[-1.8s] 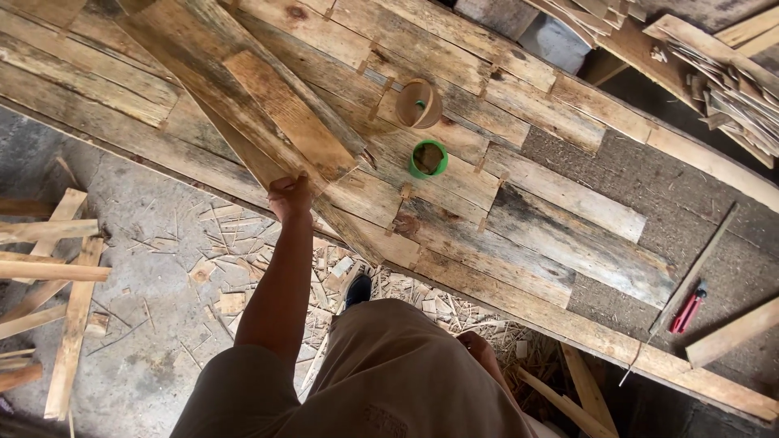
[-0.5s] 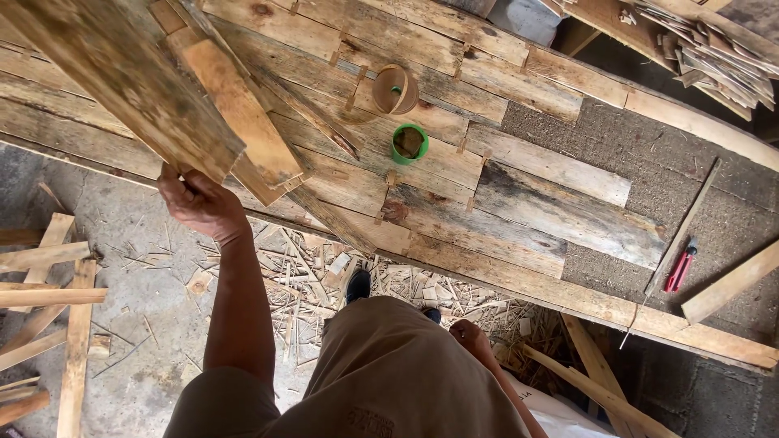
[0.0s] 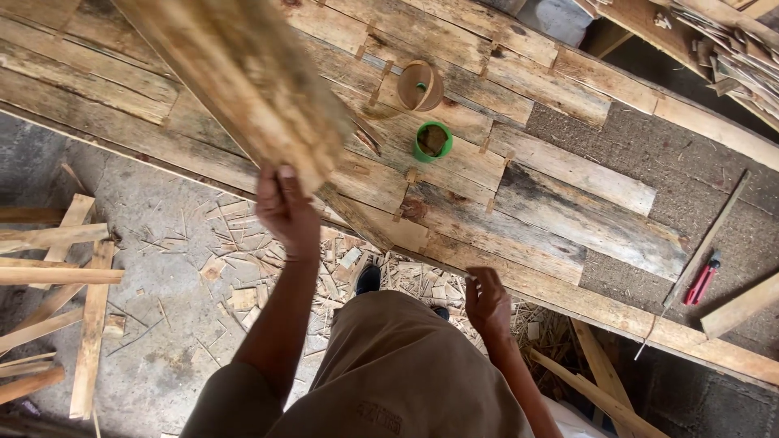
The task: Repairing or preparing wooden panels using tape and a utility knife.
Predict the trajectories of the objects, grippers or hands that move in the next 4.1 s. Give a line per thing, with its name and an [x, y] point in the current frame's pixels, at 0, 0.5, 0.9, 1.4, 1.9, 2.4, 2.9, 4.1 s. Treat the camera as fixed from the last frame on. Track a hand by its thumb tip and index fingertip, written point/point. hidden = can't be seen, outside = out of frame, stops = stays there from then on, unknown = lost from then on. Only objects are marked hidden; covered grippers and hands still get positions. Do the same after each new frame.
wide brown mottled veneer sheet: [237, 73] [416, 116] [420, 118] [414, 108] [419, 110] [424, 123] [446, 117] [497, 90]
red utility knife: [702, 280] [702, 280] [702, 280] [702, 280] [702, 280] [702, 280] [702, 280] [652, 248]
long metal ruler: [706, 240] [706, 240] [706, 240] [706, 240] [706, 240] [706, 240] [706, 240] [679, 217]
left hand: [284, 171]/[280, 161] [402, 220]/[411, 203] [428, 222]/[431, 203] [408, 184]/[406, 174] [375, 161]/[358, 145] [394, 150]/[391, 145] [441, 150]/[434, 150] [484, 118]/[480, 125]
right hand: [471, 279]/[468, 273] [440, 228]/[461, 191] [451, 228]/[457, 193] [479, 216]/[472, 226] [484, 219]/[482, 204] [489, 233]/[486, 221] [551, 244]/[543, 235] [627, 251]/[648, 256]

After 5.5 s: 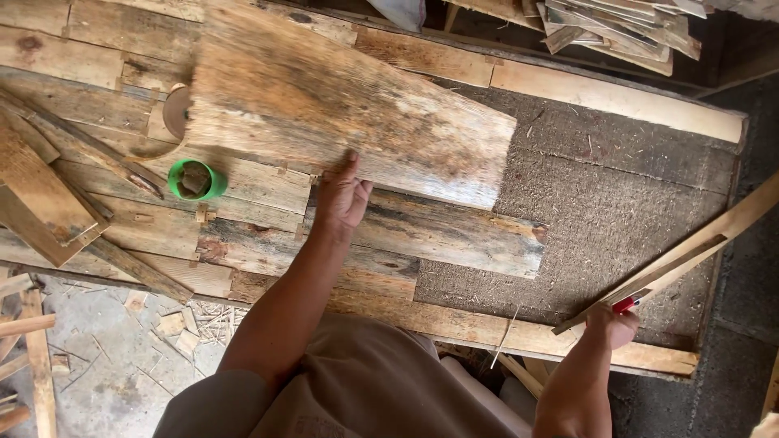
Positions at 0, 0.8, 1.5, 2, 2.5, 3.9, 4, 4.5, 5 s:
wide brown mottled veneer sheet: [351, 112] [408, 133] [424, 133] [451, 114] [456, 127] [461, 131] [461, 130] [481, 130] [450, 140]
red utility knife: [628, 303] [642, 302] [562, 216] [589, 185] [587, 187] [587, 191] [589, 191] [626, 199] [579, 244]
long metal ruler: [640, 285] [649, 264] stops
left hand: [356, 154]/[355, 156] [406, 168]/[403, 163] [422, 162]/[420, 158] [395, 143]/[393, 142] [376, 170]/[370, 157] [386, 185]/[370, 153] [386, 185]/[371, 153] [434, 182]/[427, 173] [445, 159]/[446, 158]
right hand: [606, 307]/[624, 315] [619, 305]/[630, 307] [544, 213]/[546, 210] [569, 183]/[578, 179] [568, 187]/[574, 183] [567, 193]/[572, 191] [569, 194]/[575, 191] [603, 199]/[608, 195] [560, 246]/[562, 242]

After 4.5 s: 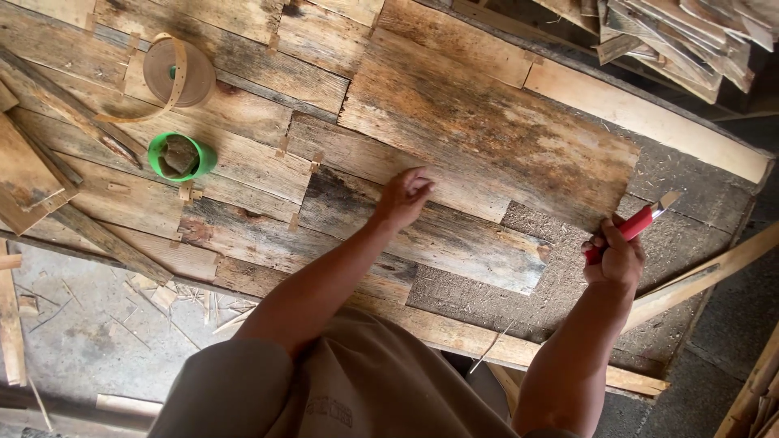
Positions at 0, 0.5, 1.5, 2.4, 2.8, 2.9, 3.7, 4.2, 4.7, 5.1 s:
wide brown mottled veneer sheet: [489, 131] [456, 140] [456, 192] [459, 177] [476, 148] [478, 136] [473, 118] [471, 118] [470, 111] [470, 111]
red utility knife: [633, 226] [577, 269] [612, 235] [599, 223] [623, 210] [626, 191] [610, 166] [602, 169] [532, 195] [525, 193]
left hand: [432, 183]/[425, 171] [448, 162]/[449, 160] [475, 162]/[483, 157] [323, 170]/[323, 152] [328, 153]/[323, 128] [331, 145]/[324, 117] [348, 143]/[342, 119] [359, 158]/[352, 137] [341, 163]/[307, 138] [339, 161]/[304, 135]
right hand: [608, 221]/[613, 217] [556, 266]/[559, 261] [578, 225]/[584, 230] [567, 221]/[576, 225] [589, 199]/[599, 203] [593, 183]/[605, 186] [581, 161]/[592, 165] [577, 173]/[589, 172] [510, 198]/[516, 201] [505, 200]/[516, 204]

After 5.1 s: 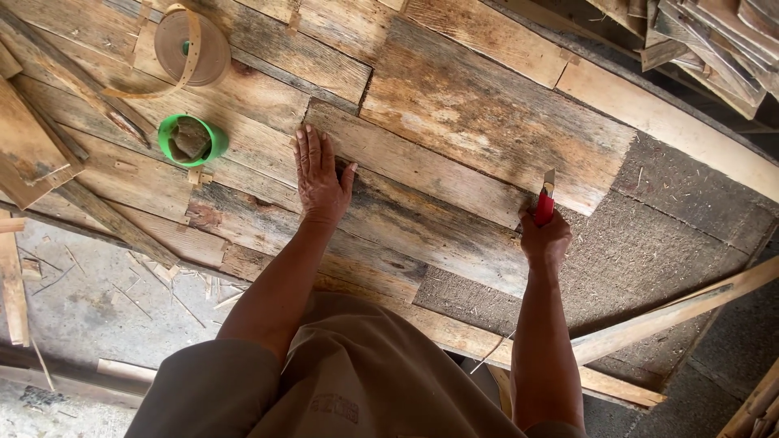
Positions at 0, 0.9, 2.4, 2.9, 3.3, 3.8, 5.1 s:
red utility knife: [544, 204] [543, 203] [488, 254] [431, 261] [401, 255] [399, 255] [411, 262]
left hand: [354, 160]/[319, 130] [352, 156]/[318, 125] [369, 264]/[356, 219] [370, 261]/[369, 234] [369, 260]/[363, 240] [356, 256]/[373, 236] [366, 258]/[372, 236]
right hand: [522, 209]/[533, 214] [520, 204]/[529, 210] [477, 261]/[494, 241] [436, 265]/[436, 251] [425, 264]/[411, 245] [431, 270]/[411, 246] [442, 281]/[424, 254]

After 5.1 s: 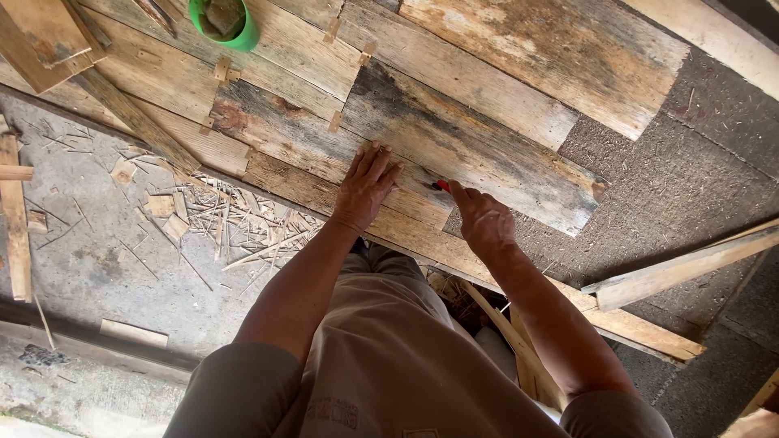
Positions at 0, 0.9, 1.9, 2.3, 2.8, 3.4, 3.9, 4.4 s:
red utility knife: [443, 186] [465, 194] [484, 207] [510, 228] [506, 222] [519, 225] stops
left hand: [394, 186]/[403, 162] [395, 186]/[403, 162] [392, 183]/[402, 160] [389, 180]/[401, 158] [388, 180]/[401, 158] [390, 182]/[402, 160] [392, 184]/[401, 160] [383, 175]/[397, 160]
right hand: [473, 211]/[456, 182] [495, 217]/[475, 191] [515, 228]/[496, 203] [522, 230]/[514, 225] [524, 230]/[519, 213] [464, 188]/[471, 185] [465, 183]/[468, 181] [443, 265]/[443, 262]

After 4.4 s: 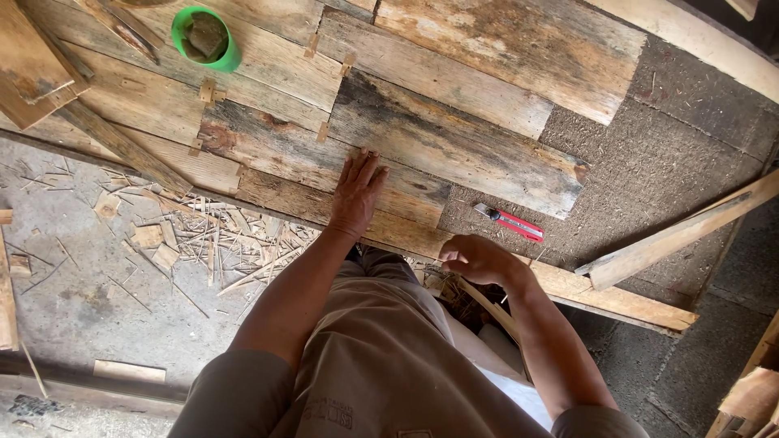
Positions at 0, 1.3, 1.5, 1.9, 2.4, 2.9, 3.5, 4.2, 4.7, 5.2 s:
left hand: [374, 183]/[386, 167] [351, 155]/[356, 147] [345, 153]/[350, 154] [345, 160]/[332, 130] [350, 161]/[335, 123] [350, 161]/[335, 122] [350, 165]/[335, 124] stops
right hand: [442, 264]/[441, 261] [542, 198]/[601, 189] [541, 198]/[599, 189] [541, 197]/[598, 186] [540, 198]/[588, 191] [535, 202]/[577, 196] [547, 197]/[576, 188] [532, 149]/[543, 119] [524, 150]/[529, 124] [505, 208]/[509, 197]

